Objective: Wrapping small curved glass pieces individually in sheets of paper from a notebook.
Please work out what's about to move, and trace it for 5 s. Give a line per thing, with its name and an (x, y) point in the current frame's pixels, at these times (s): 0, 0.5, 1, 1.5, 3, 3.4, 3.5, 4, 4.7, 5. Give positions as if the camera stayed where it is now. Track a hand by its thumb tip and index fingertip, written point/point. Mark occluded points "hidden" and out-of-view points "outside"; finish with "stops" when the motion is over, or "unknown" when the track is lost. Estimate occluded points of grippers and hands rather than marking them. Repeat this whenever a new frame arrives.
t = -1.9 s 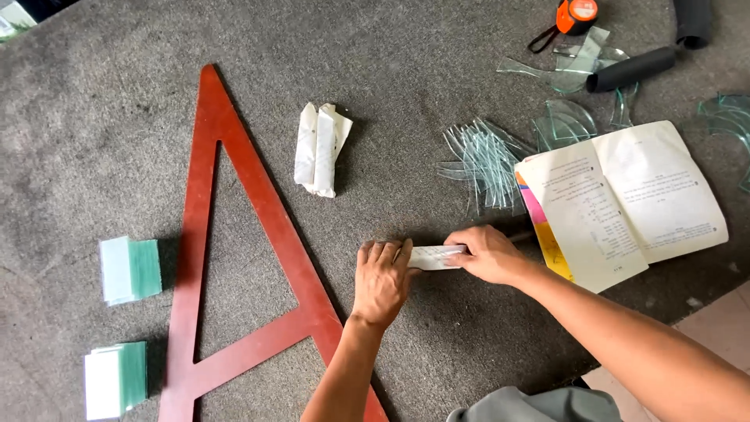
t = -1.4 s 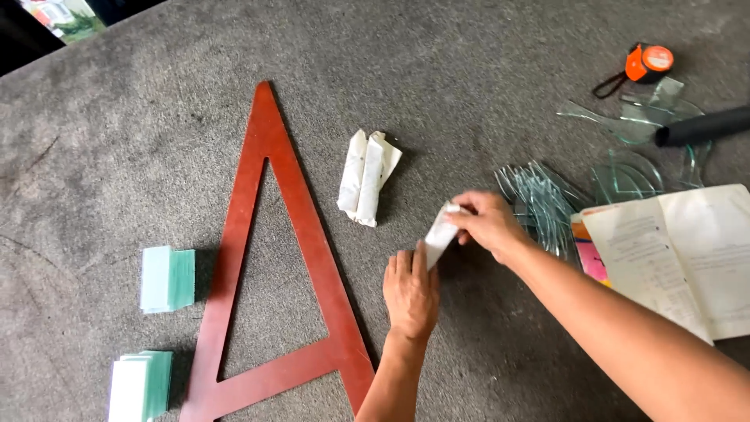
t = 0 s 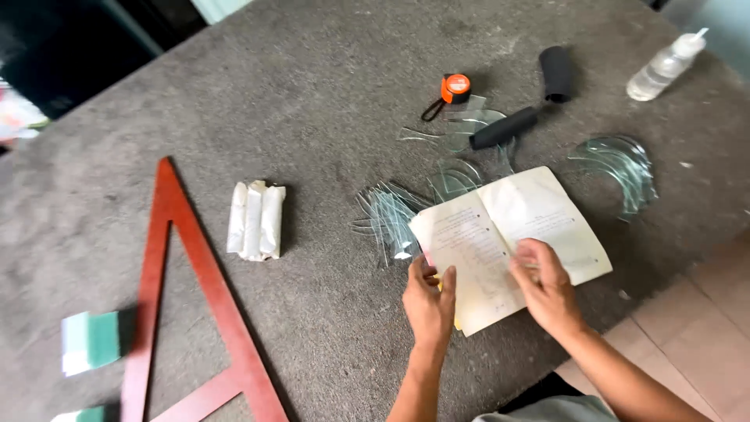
notebook with yellow and pink cover: (509, 249) (514, 252) (488, 249) (496, 238) (482, 280) (542, 257) (585, 210) (565, 175) stops
printed paper sheet: hidden hidden hidden hidden (379, 398) (400, 405) (402, 404) (395, 382) (362, 375) (391, 374)
left hand: (451, 273)/(428, 257) (467, 252)/(453, 256) (503, 245)/(498, 264) (487, 265)/(475, 263) outside/(351, 415) (375, 421)/(373, 421) (377, 417)/(371, 413) (363, 390)/(359, 386) (404, 382)/(363, 345) (425, 388)/(387, 340)
right hand: (513, 265)/(518, 245) (533, 243)/(523, 235) (469, 224)/(457, 208) unknown

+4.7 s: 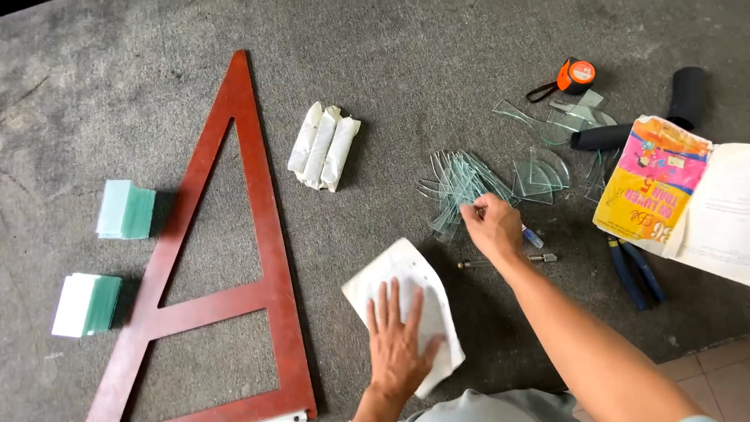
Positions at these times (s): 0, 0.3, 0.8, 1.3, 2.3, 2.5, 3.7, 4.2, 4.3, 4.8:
printed paper sheet: (404, 314) (429, 325) (408, 313) (407, 300) (416, 305) (416, 302) (373, 298) (371, 299) (358, 298) (387, 304)
left hand: (441, 334)/(417, 285) (456, 347)/(437, 290) (424, 295)/(426, 267) (440, 276)/(434, 259) (462, 338)/(433, 281) (456, 319)/(421, 270) (361, 294)/(329, 276) (342, 303)/(316, 275) (354, 308)/(347, 286) (407, 321)/(394, 296)
right hand: (465, 208)/(477, 206) (440, 205)/(472, 190) (443, 227)/(449, 208) (447, 228)/(452, 215) (471, 240)/(471, 222) (452, 233)/(454, 219) (447, 232)/(447, 227) (441, 246)/(446, 242) (438, 243)/(445, 232) (446, 242)/(449, 242)

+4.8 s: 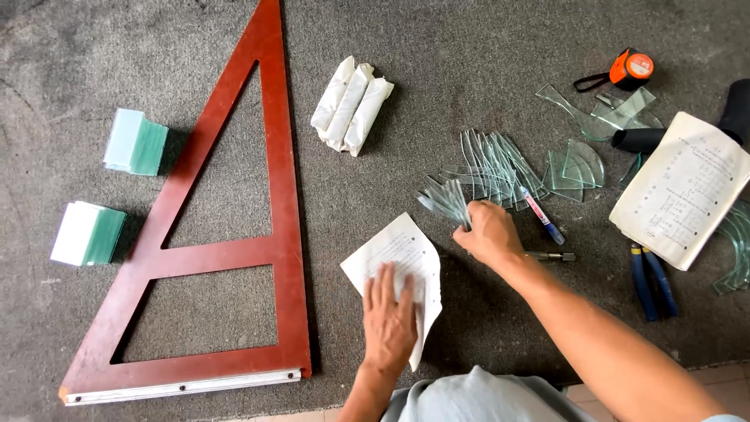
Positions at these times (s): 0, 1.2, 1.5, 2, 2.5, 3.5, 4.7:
printed paper sheet: (396, 281) (406, 282) (403, 283) (409, 293) stops
bunch of small curved glass strips: (448, 202) (442, 207) (405, 273) (413, 284) (415, 289) (421, 291) (419, 294)
left hand: (418, 301)/(407, 274) (440, 330)/(444, 294) (438, 337)/(437, 305) (398, 309)/(411, 267) (391, 287)/(391, 284) (369, 301)/(369, 268) (388, 289)/(398, 283)
right hand: (466, 227)/(470, 228) (455, 229)/(467, 229) (427, 289)/(428, 279) (434, 290)/(429, 277) (437, 296)/(436, 288) (458, 328)/(465, 278) (444, 303)/(440, 293)

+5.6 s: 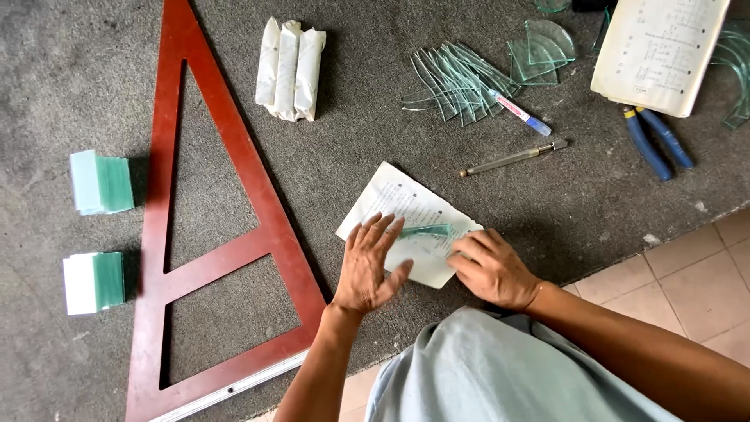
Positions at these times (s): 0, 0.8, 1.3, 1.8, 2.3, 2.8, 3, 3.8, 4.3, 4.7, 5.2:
printed paper sheet: (408, 225) (400, 213) (393, 212) (394, 211) (396, 210) (394, 214) (393, 213) (404, 215) (398, 212) (398, 212) (392, 212)
left hand: (413, 263)/(404, 220) (401, 227)/(396, 235) (400, 230)/(395, 234) (413, 244)/(420, 227) (416, 235)/(411, 237) (409, 218)/(401, 222) (410, 217)/(402, 221) (409, 230)/(421, 225) (410, 227)/(426, 226) (417, 230)/(426, 225) (367, 237)/(355, 250)
right hand: (457, 262)/(453, 262) (451, 216)/(456, 221) (429, 243)/(424, 230) (429, 240)/(433, 235) (432, 235)/(435, 238) (429, 220)/(432, 217) (426, 243)/(433, 229) (462, 226)/(482, 222) (457, 230)/(456, 214) (449, 235)/(441, 226) (441, 230)/(435, 232)

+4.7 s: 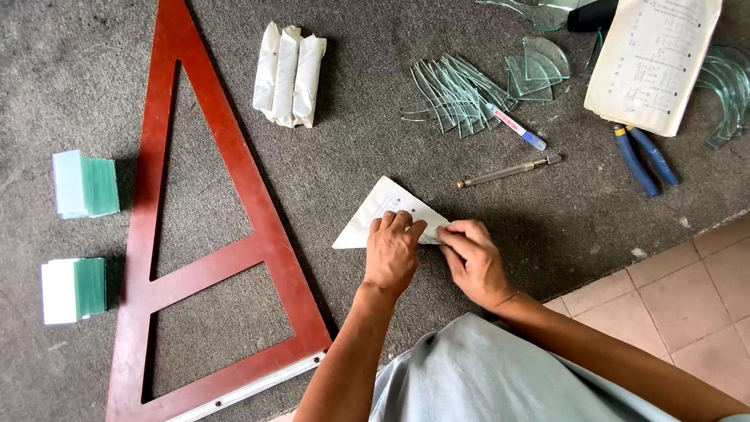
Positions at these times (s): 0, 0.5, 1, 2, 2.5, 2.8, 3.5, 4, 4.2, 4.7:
printed paper sheet: (393, 218) (386, 219) (396, 222) (401, 220) (399, 213) (401, 215) (400, 209) (402, 194) (404, 189) (398, 182)
left hand: (412, 237)/(420, 232) (361, 243)/(349, 256) (363, 240)/(359, 241) (379, 236)/(377, 234) (381, 229)/(375, 226) (380, 217)/(374, 214) (390, 225)/(384, 207) (390, 196)/(382, 200) (381, 204)/(387, 187) (380, 198)/(379, 188)
right hand: (444, 242)/(436, 232) (436, 237)/(430, 239) (439, 241)/(432, 245) (439, 223)/(431, 226) (435, 227)/(437, 224) (434, 219)/(435, 214) (436, 217)/(430, 196) (431, 191)/(427, 184) (429, 176)/(433, 180) (421, 187)/(418, 185)

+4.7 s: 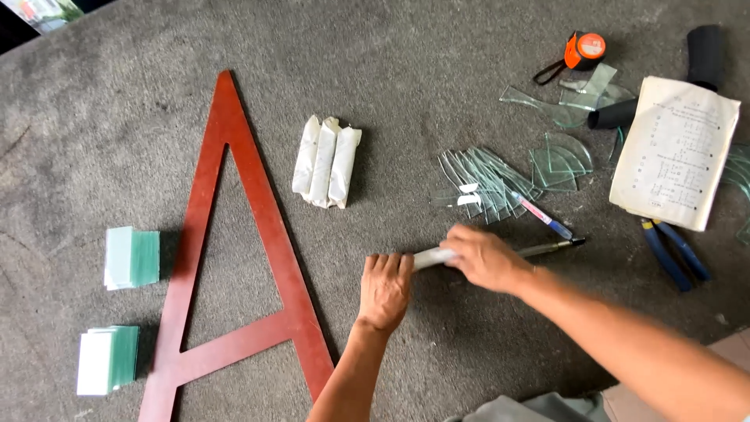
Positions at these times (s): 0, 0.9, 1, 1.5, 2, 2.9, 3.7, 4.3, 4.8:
notebook with yellow and pink cover: (675, 154) (675, 154) (675, 154) (698, 152) (617, 179) (574, 266) (566, 266) (573, 269) (564, 275)
printed paper sheet: (428, 258) (366, 146) (363, 141) (391, 173) stops
left hand: (409, 268)/(408, 259) (369, 183)/(359, 169) (369, 177)/(362, 175) (431, 308)/(427, 301) (577, 304)/(548, 293) (679, 292)/(631, 270) (673, 279)/(616, 263) (679, 278)/(616, 262) (603, 286)/(579, 279)
right hand: (447, 258)/(445, 256) (373, 140)/(372, 131) (372, 137)/(367, 127) (646, 183)/(707, 168) (694, 227)/(702, 224) (667, 335)/(654, 310) (651, 311)/(635, 299) (654, 306)/(637, 292) (659, 282)/(657, 289)

